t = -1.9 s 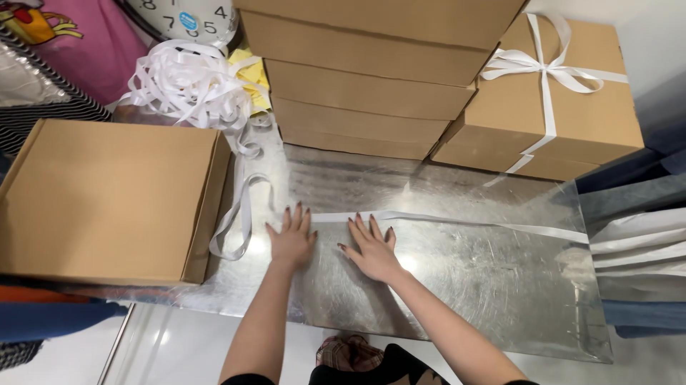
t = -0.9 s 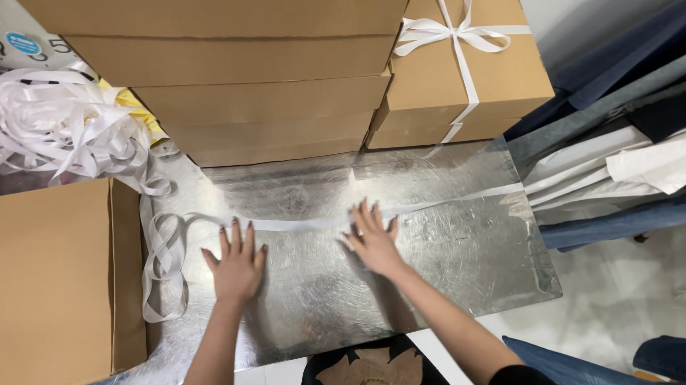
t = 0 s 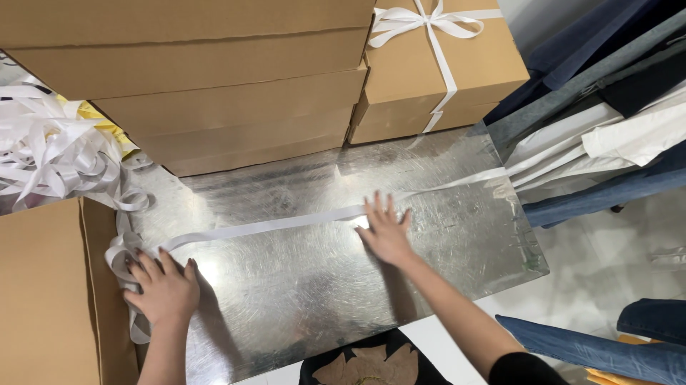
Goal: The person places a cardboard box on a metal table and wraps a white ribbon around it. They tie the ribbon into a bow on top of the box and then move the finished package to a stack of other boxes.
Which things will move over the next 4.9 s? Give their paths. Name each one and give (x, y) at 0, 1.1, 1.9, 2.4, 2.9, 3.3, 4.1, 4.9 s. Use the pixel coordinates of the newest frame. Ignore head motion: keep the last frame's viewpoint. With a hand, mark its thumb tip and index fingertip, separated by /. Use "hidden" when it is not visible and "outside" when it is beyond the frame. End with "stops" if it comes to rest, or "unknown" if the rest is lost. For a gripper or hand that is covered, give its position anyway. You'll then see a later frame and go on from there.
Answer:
flat brown cardboard box: (51, 297) (51, 297) (51, 297) (51, 297) (51, 297) (51, 297) (51, 297) outside
long white ribbon: (300, 220) (317, 253) (327, 234) (323, 188) (309, 212) (306, 212) (278, 235) (231, 263)
left hand: (189, 261)/(159, 248) (271, 237)/(257, 216) (235, 240)/(213, 221) (244, 239)/(221, 217) (252, 244)/(228, 227) (252, 250)/(231, 232) (244, 272)/(220, 254) outside
right hand: (353, 224)/(364, 194) (348, 227)/(353, 200) (458, 222)/(474, 214) (363, 221)/(375, 200) (431, 193)/(449, 178) (360, 225)/(366, 196) (332, 232)/(333, 203) outside/(87, 348)

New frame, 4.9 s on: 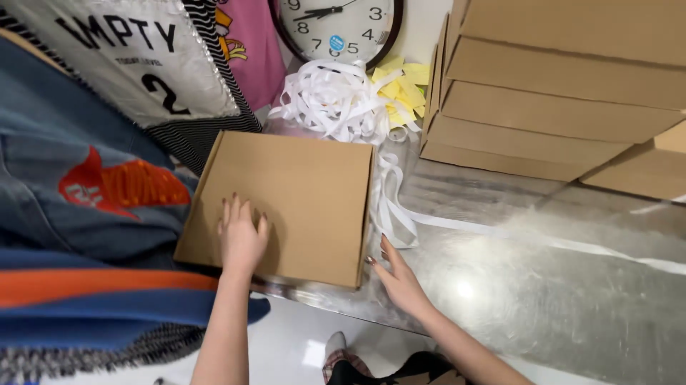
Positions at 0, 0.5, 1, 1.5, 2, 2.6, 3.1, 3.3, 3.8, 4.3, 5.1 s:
flat brown cardboard box: (283, 206) (270, 202) (282, 214) (292, 237) (322, 262) (340, 285) (382, 312) (435, 309) (630, 329) (626, 282) (616, 268)
long white ribbon: (472, 227) (472, 227) (472, 227) (472, 227) (472, 227) (472, 227) (472, 227) (472, 227) (472, 227) (451, 195) (422, 195)
left hand: (264, 218)/(249, 204) (231, 199)/(212, 184) (242, 265)/(211, 244) (264, 307)/(221, 296) (274, 340)/(258, 341) (279, 380)/(282, 354) outside outside/(347, 383) (534, 348)/(478, 306) (429, 210)/(398, 224) (368, 198)/(371, 212)
right hand: (372, 261)/(383, 237) (346, 244)/(355, 230) (383, 234)/(383, 235) (391, 233)/(393, 231) (420, 232)/(418, 229) (442, 242)/(432, 241) (548, 291)/(524, 274) (603, 329)/(573, 305) outside outside outside

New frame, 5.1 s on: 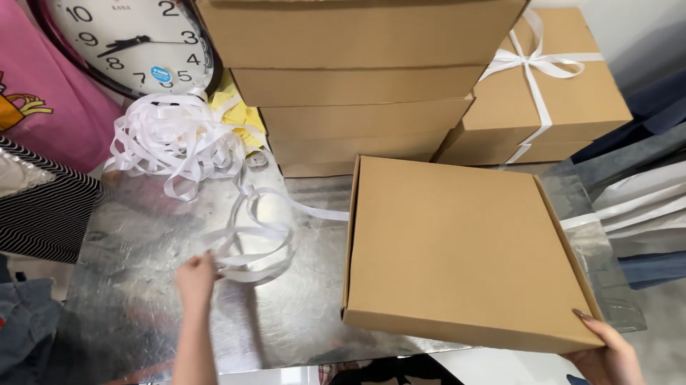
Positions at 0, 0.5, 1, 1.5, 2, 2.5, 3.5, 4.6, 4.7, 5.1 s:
flat brown cardboard box: (459, 251) (443, 255) (452, 258) (429, 264) (378, 261) (358, 255) stops
long white ribbon: (273, 230) (244, 225) (264, 209) (243, 238) (229, 268) (209, 294) (199, 301) (242, 257) (238, 256) (238, 266)
left hand: (209, 254)/(216, 267) (197, 246)/(125, 261) (333, 235)/(322, 214) (298, 253)/(291, 232) (266, 257)/(269, 229) (268, 267)/(261, 238) (259, 272)/(261, 241) (212, 283)/(206, 269) (200, 288)/(196, 284) (171, 307)/(169, 306)
right hand: (586, 319)/(567, 308) (565, 322)/(552, 313) (577, 340)/(563, 329) (556, 327)/(540, 320) (496, 303)/(485, 289) (473, 294)/(465, 285) (497, 233)/(503, 255) (516, 175)/(515, 177) (510, 164)/(513, 160) (385, 156)/(385, 157)

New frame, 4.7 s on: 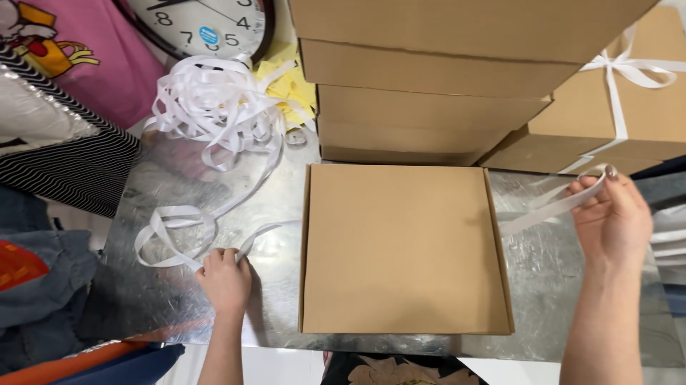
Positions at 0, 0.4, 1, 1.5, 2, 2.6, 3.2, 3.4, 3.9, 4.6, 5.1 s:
long white ribbon: (263, 229) (249, 243) (277, 197) (385, 186) (394, 220) (446, 237) (430, 240) (428, 237) (439, 230) (451, 229) (443, 236)
left hand: (239, 259)/(235, 255) (211, 274)/(208, 273) (276, 203)/(280, 211) (394, 202)/(397, 195) (379, 214)/(396, 215) (418, 232)/(407, 232) (335, 202)/(344, 212) (313, 202)/(327, 219) (278, 201)/(281, 231) (227, 196)/(233, 212) (230, 199)/(236, 210)
right hand: (603, 178)/(607, 174) (472, 153)/(471, 153) (408, 155)/(402, 147) (376, 221)/(352, 193) (413, 181)/(404, 207) (462, 194)/(450, 240) (543, 189)/(496, 221) (572, 191)/(522, 217) (673, 186)/(653, 202) outside outside

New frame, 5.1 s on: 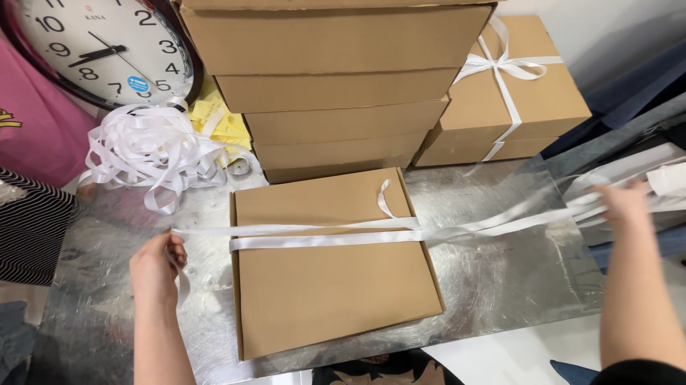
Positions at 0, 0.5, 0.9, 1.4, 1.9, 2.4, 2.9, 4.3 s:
long white ribbon: (386, 233) (368, 234) (354, 231) (355, 233) (350, 232) (351, 228) (344, 230) (341, 249)
left hand: (170, 235)/(178, 244) (175, 250)/(179, 262) (167, 245)/(170, 262) (171, 253)/(172, 269) (168, 256)/(167, 272) (163, 242)/(165, 262) (106, 261)/(111, 274) (225, 291)/(212, 259)
right hand: (589, 188)/(632, 181) (418, 253)/(426, 233) (480, 221)/(477, 230) (553, 133)/(571, 114) (392, 244)/(429, 205) (430, 246)/(431, 274) (430, 245)/(431, 275) (440, 242)/(425, 244)

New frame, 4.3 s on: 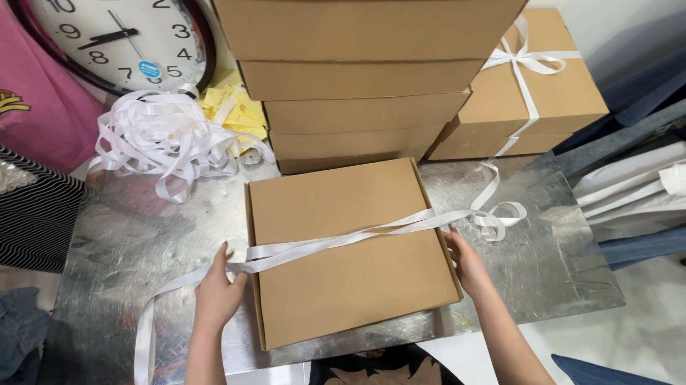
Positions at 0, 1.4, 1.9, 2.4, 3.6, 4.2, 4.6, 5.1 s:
flat brown cardboard box: (348, 250) (346, 253) (356, 252) (373, 267) (398, 293) stops
long white ribbon: (354, 235) (364, 245) (380, 253) (387, 267) (409, 283) (401, 287) (399, 287) (395, 297)
left hand: (239, 275)/(225, 243) (249, 321)/(236, 345) (256, 333)/(266, 334) (264, 316)/(268, 344) outside outside outside outside
right hand: (452, 231)/(436, 233) (458, 197)/(462, 205) (464, 212)/(470, 222) (478, 243)/(474, 250) (366, 168)/(373, 175) (337, 191)/(354, 191) (424, 321)/(430, 329) (390, 336)/(396, 331)

